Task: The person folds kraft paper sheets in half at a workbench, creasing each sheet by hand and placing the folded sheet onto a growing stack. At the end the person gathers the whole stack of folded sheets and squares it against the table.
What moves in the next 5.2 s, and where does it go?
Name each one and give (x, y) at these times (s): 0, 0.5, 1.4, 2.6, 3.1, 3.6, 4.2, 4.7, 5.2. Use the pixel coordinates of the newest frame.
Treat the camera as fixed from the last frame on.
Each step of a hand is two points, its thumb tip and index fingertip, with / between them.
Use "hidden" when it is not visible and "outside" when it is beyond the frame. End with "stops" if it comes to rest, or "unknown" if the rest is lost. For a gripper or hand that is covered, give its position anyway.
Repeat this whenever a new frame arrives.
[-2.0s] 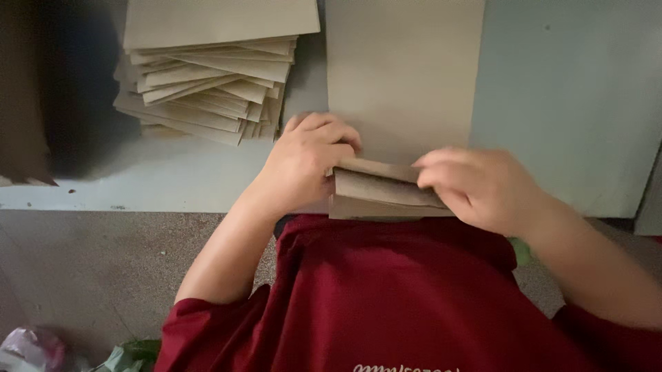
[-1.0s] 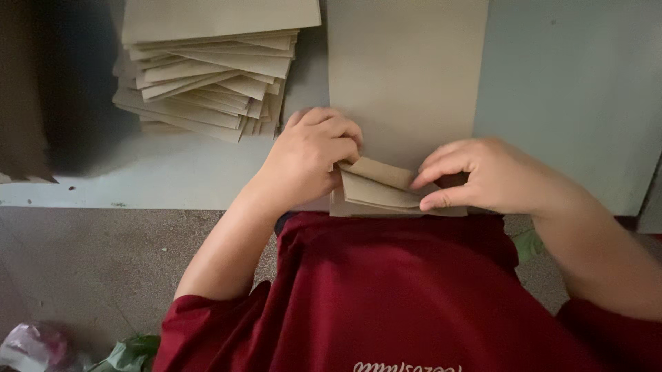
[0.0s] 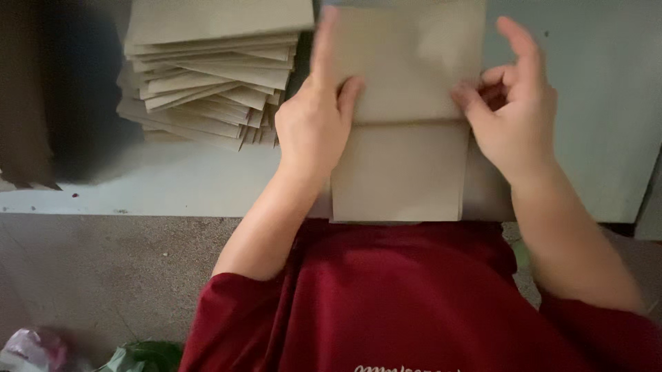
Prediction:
kraft paper sheet: (403, 64) (402, 64) (402, 40) outside outside (213, 1) (193, 15) stops
kraft paper sheet: (397, 170) (397, 170) (397, 170) (397, 170) (397, 170) (397, 170) (396, 97) stops
left hand: (358, 80)/(318, 22) (363, 76)/(341, 46) (393, 101)/(398, 85) (273, 14)/outside (116, 16)/outside (226, 46)/(207, 12) (368, 219)/(368, 189) (361, 209)/(364, 189) (363, 214)/(357, 190)
right hand: (458, 89)/(498, 38) (446, 89)/(467, 49) (433, 106)/(435, 91) (437, 142)/(453, 105) (418, 207)/(407, 174) (415, 208)/(402, 178) (429, 212)/(410, 186) (424, 217)/(410, 188) (426, 219)/(412, 189)

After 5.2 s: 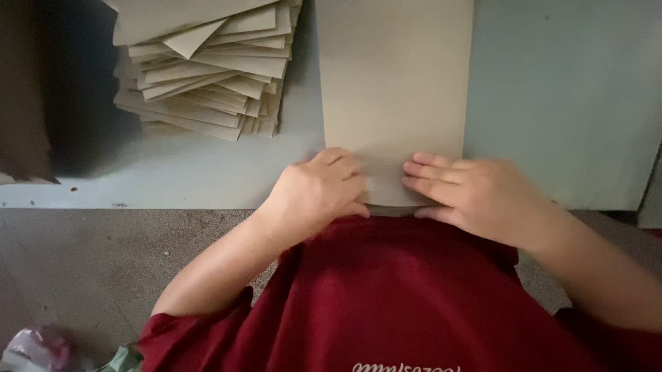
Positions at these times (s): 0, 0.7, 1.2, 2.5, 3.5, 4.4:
kraft paper sheet: (395, 95) (394, 89) (395, 93) (400, 88) (392, 90) (394, 64)
left hand: (364, 212)/(358, 188) (355, 212)/(346, 181) (344, 197)/(352, 187) (372, 208)/(383, 196) (357, 185)/(349, 152) (342, 95)/(341, 74)
right hand: (427, 216)/(413, 187) (423, 205)/(415, 173) (422, 200)/(413, 173) (431, 183)/(425, 172) (438, 176)/(420, 160) (440, 87)/(474, 28)

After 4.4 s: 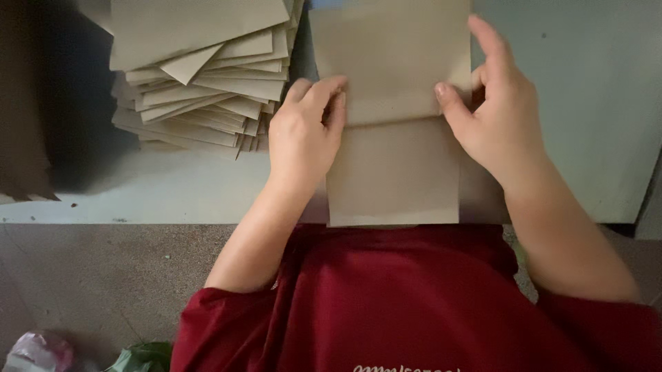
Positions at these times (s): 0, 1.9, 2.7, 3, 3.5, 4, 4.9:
stack of folded kraft sheets: (202, 77) (240, 60) (202, 56) (241, 71) (259, 67) (372, 74) (448, 81)
left hand: (341, 96)/(339, 75) (201, 100)/(172, 88) (220, 107)/(111, 111) (274, 128)/(195, 90) (301, 157)/(252, 94) (321, 130)/(284, 38) (428, 148)/outside
right hand: (439, 87)/(473, 27) (224, 46)/(235, 17) (292, 44)/outside (324, 92)/(292, 22) (337, 91)/outside (391, 34)/outside (508, 122)/outside

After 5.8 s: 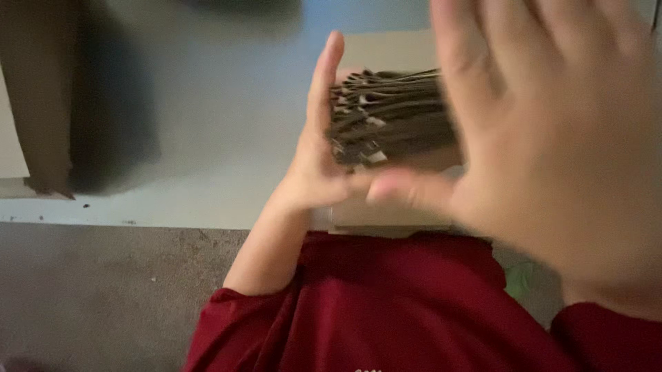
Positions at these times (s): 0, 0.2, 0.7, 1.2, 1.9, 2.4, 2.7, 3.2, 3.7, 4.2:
stack of folded kraft sheets: (414, 119) (465, 103) (436, 150) (445, 157) (462, 178) (470, 187) (471, 190) (459, 183) (440, 150) (430, 168)
left hand: (398, 194)/(321, 47) (409, 179)/(348, 58) (404, 247)/(312, 101) (396, 293)/(390, 182) (362, 223)/(360, 90) (371, 236)/(374, 103) (373, 238)/(377, 109) (380, 274)/(387, 104) (377, 188)/(340, 115) (411, 202)/(342, 110)
right hand: (365, 201)/(404, 15) (329, 247)/(324, 99) (473, 211)/(588, 85) (593, 97)/(491, 131) (499, 202)/(515, 125) (508, 190)/(516, 131) (513, 191)/(514, 140) (501, 186)/(523, 134) (490, 196)/(581, 79) (431, 213)/(472, 122)

